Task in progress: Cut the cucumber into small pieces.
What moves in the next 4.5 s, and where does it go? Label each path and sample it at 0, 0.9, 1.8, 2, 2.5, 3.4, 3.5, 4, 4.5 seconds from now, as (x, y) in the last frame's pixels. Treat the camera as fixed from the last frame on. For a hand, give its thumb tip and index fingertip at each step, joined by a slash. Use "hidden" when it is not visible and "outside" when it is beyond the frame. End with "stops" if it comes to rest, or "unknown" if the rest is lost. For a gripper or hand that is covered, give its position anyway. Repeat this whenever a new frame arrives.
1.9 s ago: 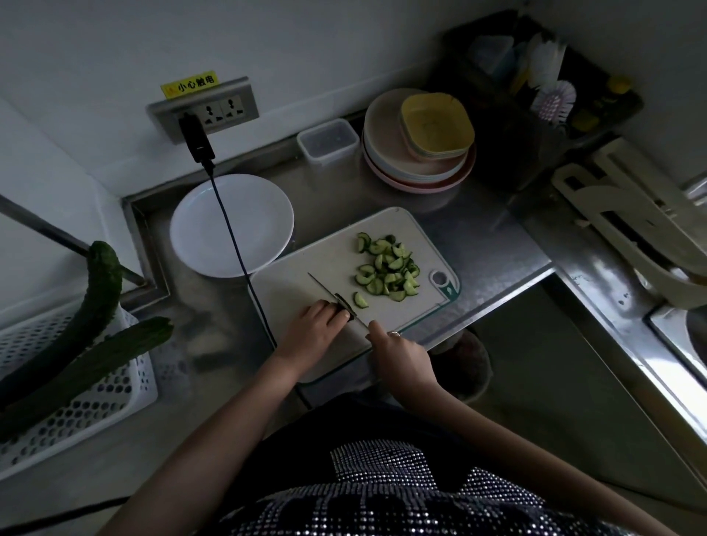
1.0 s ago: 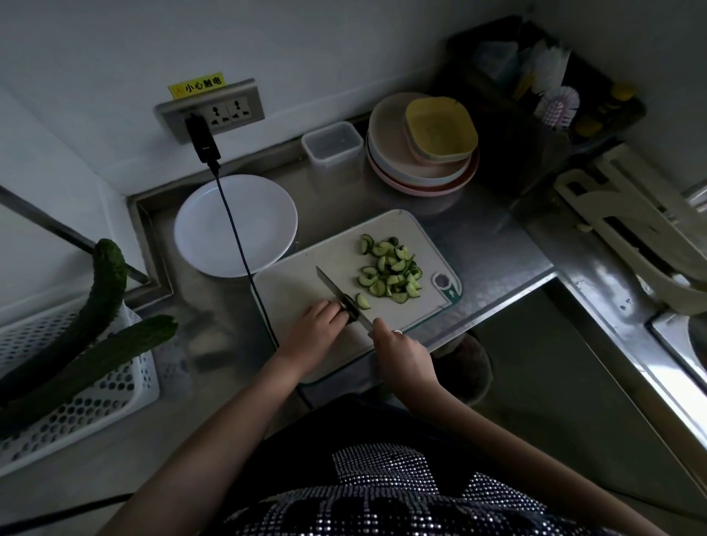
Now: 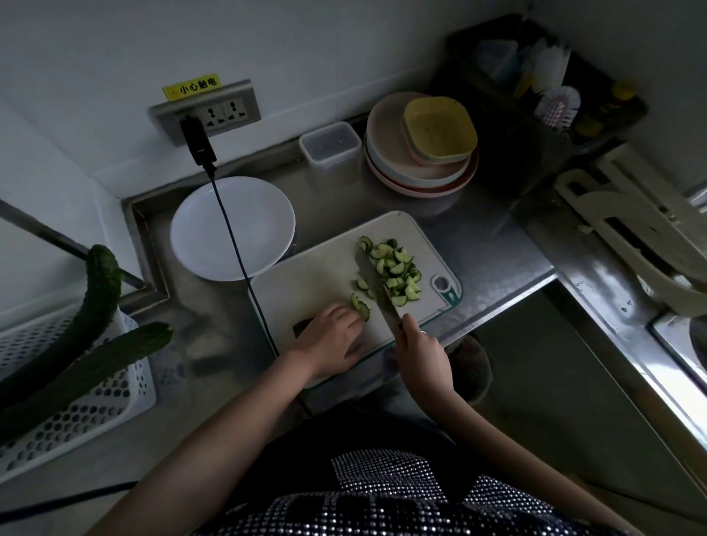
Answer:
kitchen knife: (380, 294) (346, 305) (340, 316) stops
dark green cucumber piece: (305, 327) (339, 318) (335, 319) stops
left hand: (365, 345)/(354, 332) (330, 329)/(336, 312) (330, 333)/(340, 317) stops
right hand: (397, 326)/(404, 336) (369, 334)/(380, 338) (372, 347)/(371, 335) (373, 349)/(372, 337) (384, 352)/(375, 336) (366, 347)/(374, 341) (367, 348)/(374, 341) (378, 353)/(373, 342) (365, 350)/(371, 345)

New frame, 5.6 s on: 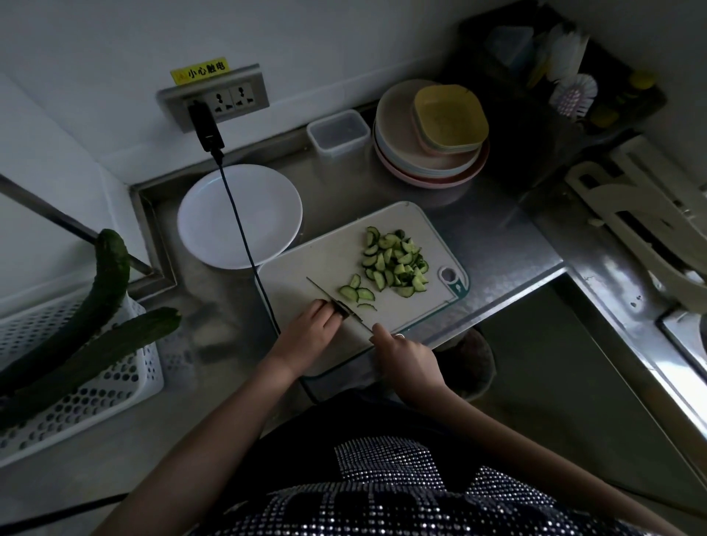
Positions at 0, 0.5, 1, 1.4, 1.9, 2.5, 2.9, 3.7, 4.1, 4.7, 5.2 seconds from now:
kitchen knife: (346, 309) (346, 311) (346, 314) (347, 314) (372, 285) (397, 299) (401, 293) (356, 288) (350, 284) (373, 269) (332, 304)
left hand: (332, 323)/(340, 310) (328, 323)/(339, 308) (329, 323)/(335, 316) (328, 326)/(338, 311) (361, 315)/(365, 282) (407, 304)/(396, 280) (399, 292)/(388, 288) (321, 328)/(319, 309) (320, 327)/(317, 310) (329, 329)/(334, 314) (331, 327)/(340, 311)
right hand: (371, 341)/(377, 335) (386, 346)/(377, 333) (386, 350)/(380, 338) (389, 347)/(380, 333) (402, 311)/(401, 297) (424, 315)/(417, 298) (420, 309)/(419, 293) (380, 310)/(388, 313) (372, 309)/(379, 312) (389, 300)/(394, 304) (367, 338)/(363, 322)

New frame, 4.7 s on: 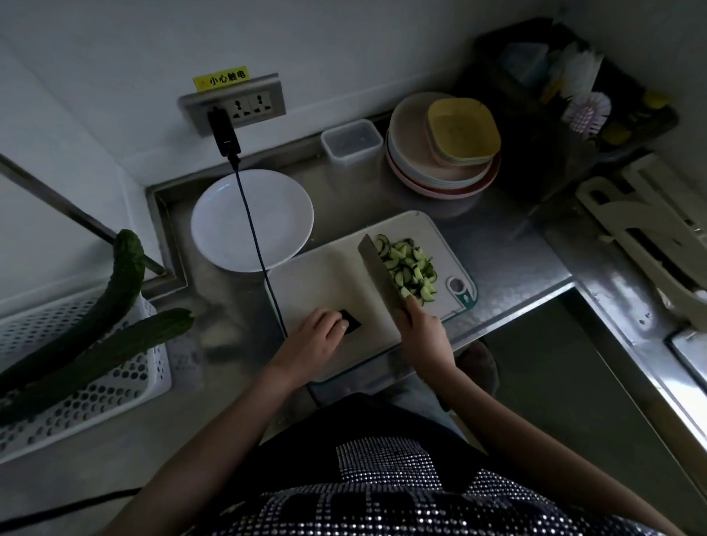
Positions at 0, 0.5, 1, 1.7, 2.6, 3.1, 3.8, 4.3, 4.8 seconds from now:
kitchen knife: (382, 277) (341, 310) (342, 311) (346, 315) (347, 316) stops
right hand: (398, 309)/(402, 313) (374, 346)/(371, 330) (379, 350)/(371, 333) (377, 351)/(374, 338) (375, 352)/(376, 342) (382, 354)/(379, 342) (374, 352)/(373, 339) (377, 359)/(373, 340) (375, 361)/(373, 344)

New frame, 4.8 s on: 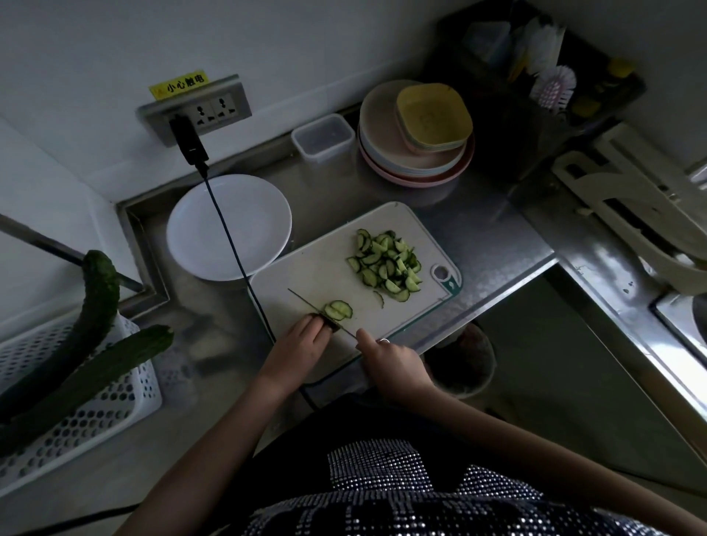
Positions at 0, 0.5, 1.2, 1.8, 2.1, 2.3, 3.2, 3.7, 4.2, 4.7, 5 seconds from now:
kitchen knife: (330, 319) (336, 318) (370, 291) (379, 294) (349, 294) (341, 298) (334, 308) (337, 309) (343, 303) (338, 308) (339, 312)
left hand: (319, 340)/(327, 326) (319, 339)/(328, 321) (359, 318)/(354, 286) (325, 277)/(327, 270) (321, 344)/(320, 323) (326, 324)/(330, 313) (322, 330)/(332, 314) (317, 331)/(333, 309) (329, 327)/(335, 315) (324, 329)/(332, 317) (323, 328)/(331, 318)
right hand: (366, 356)/(362, 340) (366, 344)/(368, 338) (399, 308)/(398, 288) (399, 313)/(406, 300) (372, 320)/(380, 320) (365, 326)/(372, 326) (365, 340)/(363, 328) (377, 346)/(367, 331) (366, 332)/(375, 329) (363, 338)/(371, 333) (373, 343)/(370, 333)

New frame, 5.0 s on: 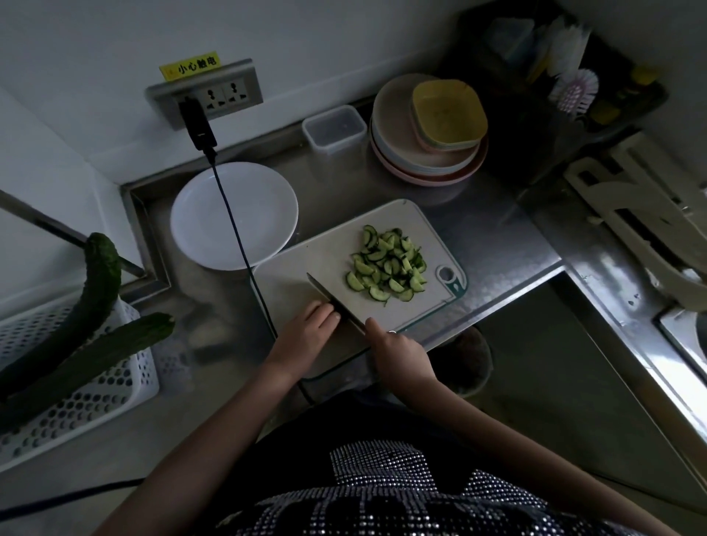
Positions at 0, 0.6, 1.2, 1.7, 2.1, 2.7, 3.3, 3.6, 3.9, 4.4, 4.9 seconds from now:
kitchen knife: (341, 308) (345, 304) (339, 308) (365, 286) (341, 307) (339, 310) (341, 308) (337, 309) (338, 312) (343, 304) (335, 312)
right hand: (374, 342)/(372, 332) (371, 338)/(377, 334) (366, 344)/(370, 335) (382, 323)/(388, 314) (364, 337)/(371, 334) (377, 343)/(372, 332) (364, 335)/(372, 333) (364, 341)/(370, 333) (377, 348)/(369, 333) (365, 333)/(373, 331) (361, 343)/(366, 334)

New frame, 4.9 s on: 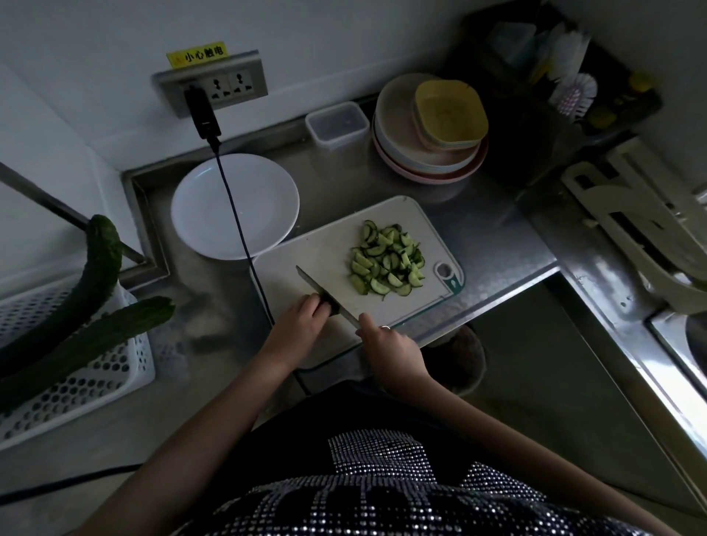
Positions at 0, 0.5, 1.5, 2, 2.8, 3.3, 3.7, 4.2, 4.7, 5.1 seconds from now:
kitchen knife: (334, 304) (360, 282) (330, 302) (329, 304) (332, 306) (356, 294) (362, 285) (376, 276) (383, 279) (386, 279)
left hand: (318, 318)/(325, 307) (318, 322)/(322, 312) (316, 324)/(322, 312) (305, 336)/(318, 315) (314, 322)/(312, 316) (323, 316)/(315, 315) (332, 309)/(331, 298) (328, 293)/(316, 277) (326, 281)/(323, 272) (336, 255)/(343, 243)
right hand: (359, 335)/(364, 326) (378, 313)/(385, 311) (354, 336)/(360, 327) (367, 342)/(360, 325) (355, 338)/(363, 333) (380, 334)/(380, 326) (379, 318)/(388, 324) (391, 312)/(398, 321) (397, 312)/(402, 320) (399, 308)/(407, 316)

